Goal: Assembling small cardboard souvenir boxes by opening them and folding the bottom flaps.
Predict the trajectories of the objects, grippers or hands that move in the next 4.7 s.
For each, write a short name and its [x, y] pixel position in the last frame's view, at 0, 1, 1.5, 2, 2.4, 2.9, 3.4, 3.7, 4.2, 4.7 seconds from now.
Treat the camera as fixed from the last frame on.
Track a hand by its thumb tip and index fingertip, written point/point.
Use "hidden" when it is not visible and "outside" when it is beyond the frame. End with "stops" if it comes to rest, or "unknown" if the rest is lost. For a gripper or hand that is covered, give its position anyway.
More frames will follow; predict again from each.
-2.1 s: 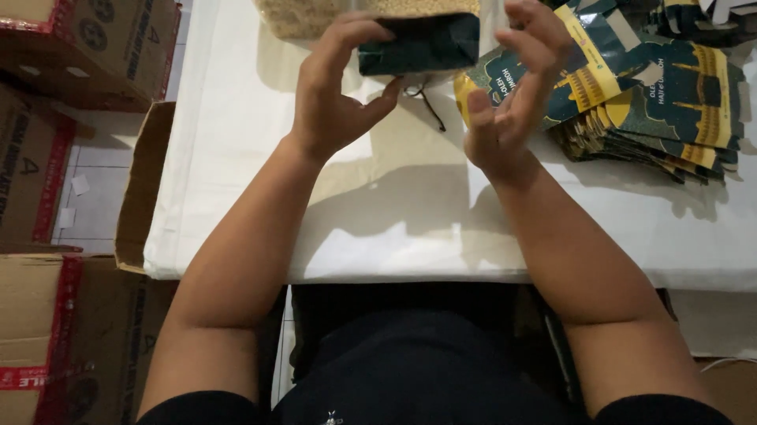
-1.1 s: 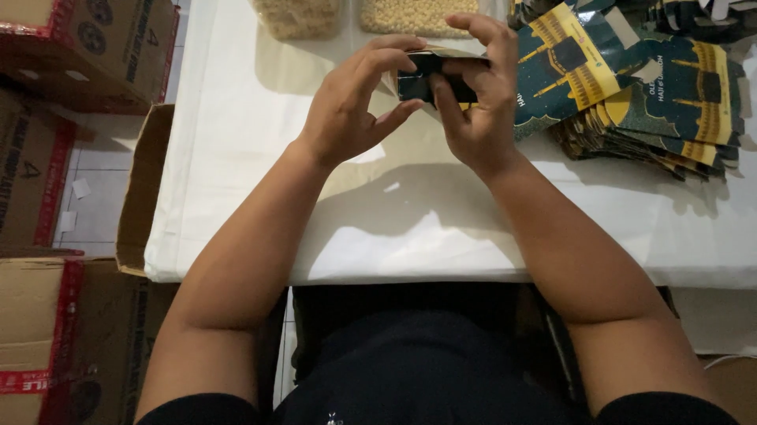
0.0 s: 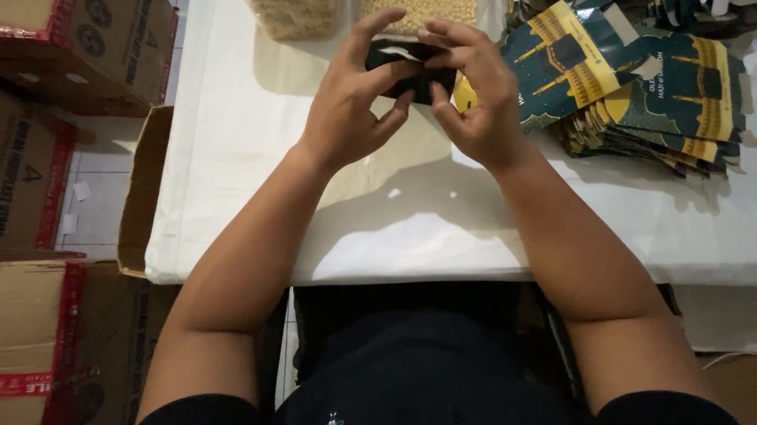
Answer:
green and yellow cardboard souvenir box: [412, 71] [409, 47] [396, 49] [411, 76] [424, 91] [425, 79] [425, 58] [409, 49] [417, 69] [419, 86]
left hand: [410, 88]/[419, 69] [394, 61]/[376, 32] [377, 56]/[311, 5] [429, 141]/[400, 59] [437, 146]/[419, 80] [435, 124]/[403, 74] [438, 138]/[416, 46] [409, 100]/[360, 9] [403, 92]/[385, 44] [412, 116]/[401, 57]
right hand: [437, 81]/[429, 58] [446, 67]/[455, 28] [427, 82]/[463, 36] [441, 136]/[430, 79] [444, 108]/[457, 47] [435, 86]/[459, 32] [429, 110]/[467, 23] [431, 83]/[476, 17] [433, 98]/[471, 15] [419, 108]/[442, 61]

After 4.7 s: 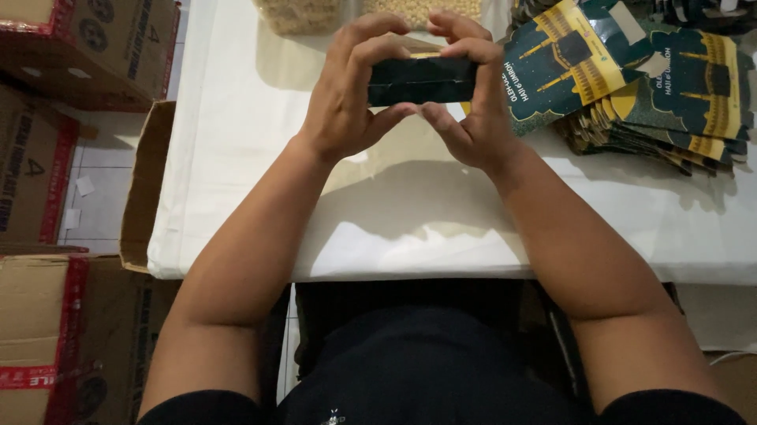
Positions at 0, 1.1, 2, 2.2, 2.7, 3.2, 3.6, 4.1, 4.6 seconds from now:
green and yellow cardboard souvenir box: [422, 80] [420, 31] [425, 58] [421, 67] [410, 67] [414, 71] [411, 72] [411, 76] [408, 78]
left hand: [415, 111]/[404, 51] [372, 37]/outside [415, 80]/[409, 36] [420, 89]/[421, 35] [402, 78]/[407, 34] [394, 60]/[379, 46] [389, 59]/[373, 47] [390, 63]/[373, 35] [387, 58]/[391, 60]
right hand: [422, 103]/[446, 55] [476, 44]/outside [496, 37]/[496, 33] [462, 74]/[461, 72] [444, 69]/[450, 56] [443, 64]/[457, 31] [444, 59]/[458, 28] [449, 56]/[467, 36] [409, 79]/[410, 30]

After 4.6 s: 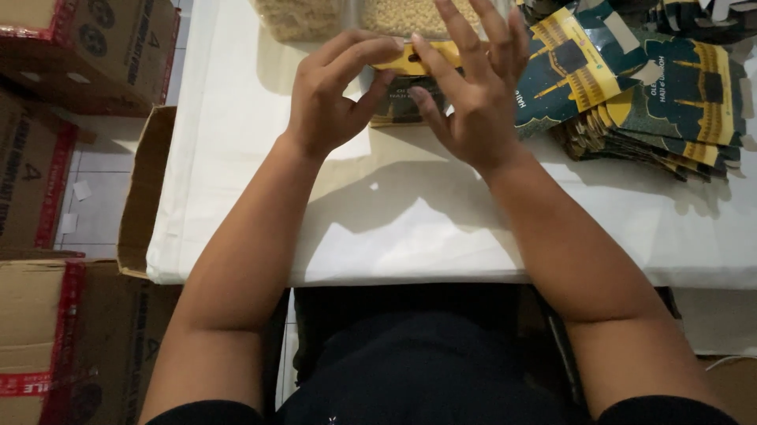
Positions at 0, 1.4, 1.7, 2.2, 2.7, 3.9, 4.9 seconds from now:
green and yellow cardboard souvenir box: [410, 85] [408, 57] [342, 92] [93, 125] hidden hidden hidden
green and yellow cardboard souvenir box: [558, 72] [558, 72] [558, 72] [558, 72] [558, 72] [414, 70] [423, 46]
left hand: [391, 65]/[394, 68] [390, 94]/[357, 1] [327, 134]/[293, 48] [45, 130]/[35, 132] [176, 58]/[158, 65] [358, 56]/[393, 62] [426, 106]/[384, 16]
right hand: [411, 86]/[412, 38] [430, 72]/[471, 2] [400, 116]/[416, 36] [394, 130]/[380, 83] [400, 129]/[392, 92] [438, 72]/[437, 62] [466, 84]/[529, 5]

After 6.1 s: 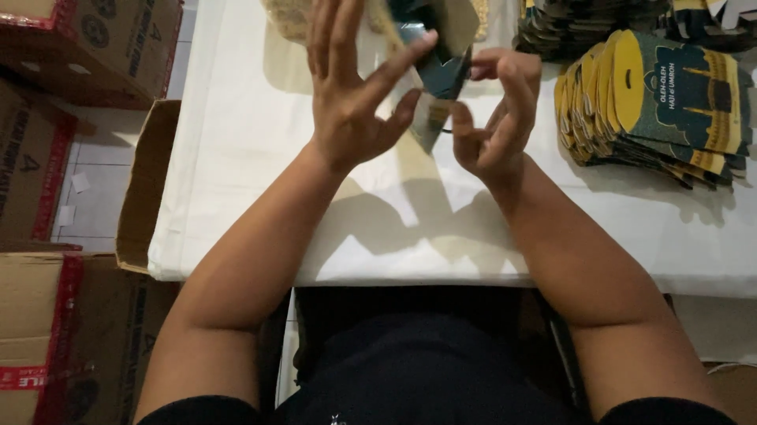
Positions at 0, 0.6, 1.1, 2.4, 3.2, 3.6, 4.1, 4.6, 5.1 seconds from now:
green and yellow cardboard souvenir box: [435, 65] [438, 68] [442, 69] [466, 61] [440, 58] [436, 56] [451, 70] [458, 76] [459, 73]
left hand: [426, 75]/[427, 37] [424, 104]/[425, 55] [427, 104]/[422, 100] [445, 136]/[447, 83] [435, 118]/[422, 87] [417, 80]/[399, 40] [411, 82]/[414, 64] [431, 101]/[421, 76] [428, 96]/[419, 81]
right hand: [461, 101]/[500, 66] [453, 100]/[452, 84] [448, 106]/[453, 90] [463, 109]/[467, 88] [448, 109]/[448, 90] [458, 151]/[454, 87] [460, 82]/[471, 46] [444, 77]/[447, 77] [447, 79]/[443, 88]

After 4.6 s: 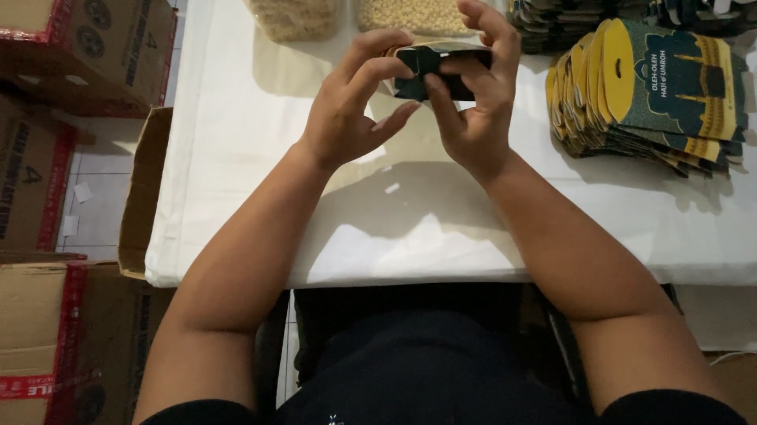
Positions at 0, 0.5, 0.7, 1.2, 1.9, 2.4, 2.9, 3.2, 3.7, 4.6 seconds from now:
green and yellow cardboard souvenir box: [438, 73] [438, 71] [429, 74] [406, 67] [401, 71] [390, 56] [414, 40] [398, 46] [417, 61] [428, 81]
left hand: [418, 98]/[406, 74] [414, 93]/[404, 79] [403, 93]/[414, 70] [403, 85]/[414, 68] [411, 88]/[409, 77] [398, 69]/[391, 70] [386, 57]/[380, 28] [369, 49]/[346, 15] [424, 163]/[395, 53] [419, 127]/[410, 83]
right hand: [429, 75]/[433, 74] [432, 76]/[430, 86] [444, 78]/[433, 47] [438, 85]/[426, 39] [422, 77]/[416, 50] [415, 80]/[420, 55] [449, 56]/[460, 21] [430, 80]/[458, 34] [405, 133]/[438, 60] [424, 88]/[446, 22]

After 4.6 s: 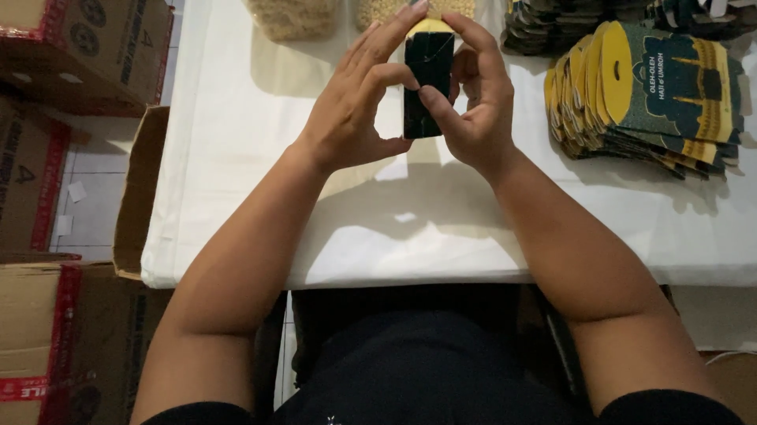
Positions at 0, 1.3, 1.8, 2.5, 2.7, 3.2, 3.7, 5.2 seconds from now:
green and yellow cardboard souvenir box: [428, 80] [417, 54] [416, 90] [419, 89] [421, 87] [433, 70] [422, 19] [412, 82]
left hand: [419, 127]/[410, 82] [412, 96]/[357, 5] [402, 125]/[398, 58] [404, 124]/[399, 69] [412, 120]/[399, 54] [406, 76]/[403, 49] [352, 40]/outside [423, 111]/[394, 43]
right hand: [425, 88]/[447, 21] [435, 87]/[463, 27] [425, 124]/[448, 59] [427, 119]/[446, 72] [432, 116]/[450, 69] [439, 100]/[496, 34] [472, 47]/[526, 5] [466, 110]/[452, 74]

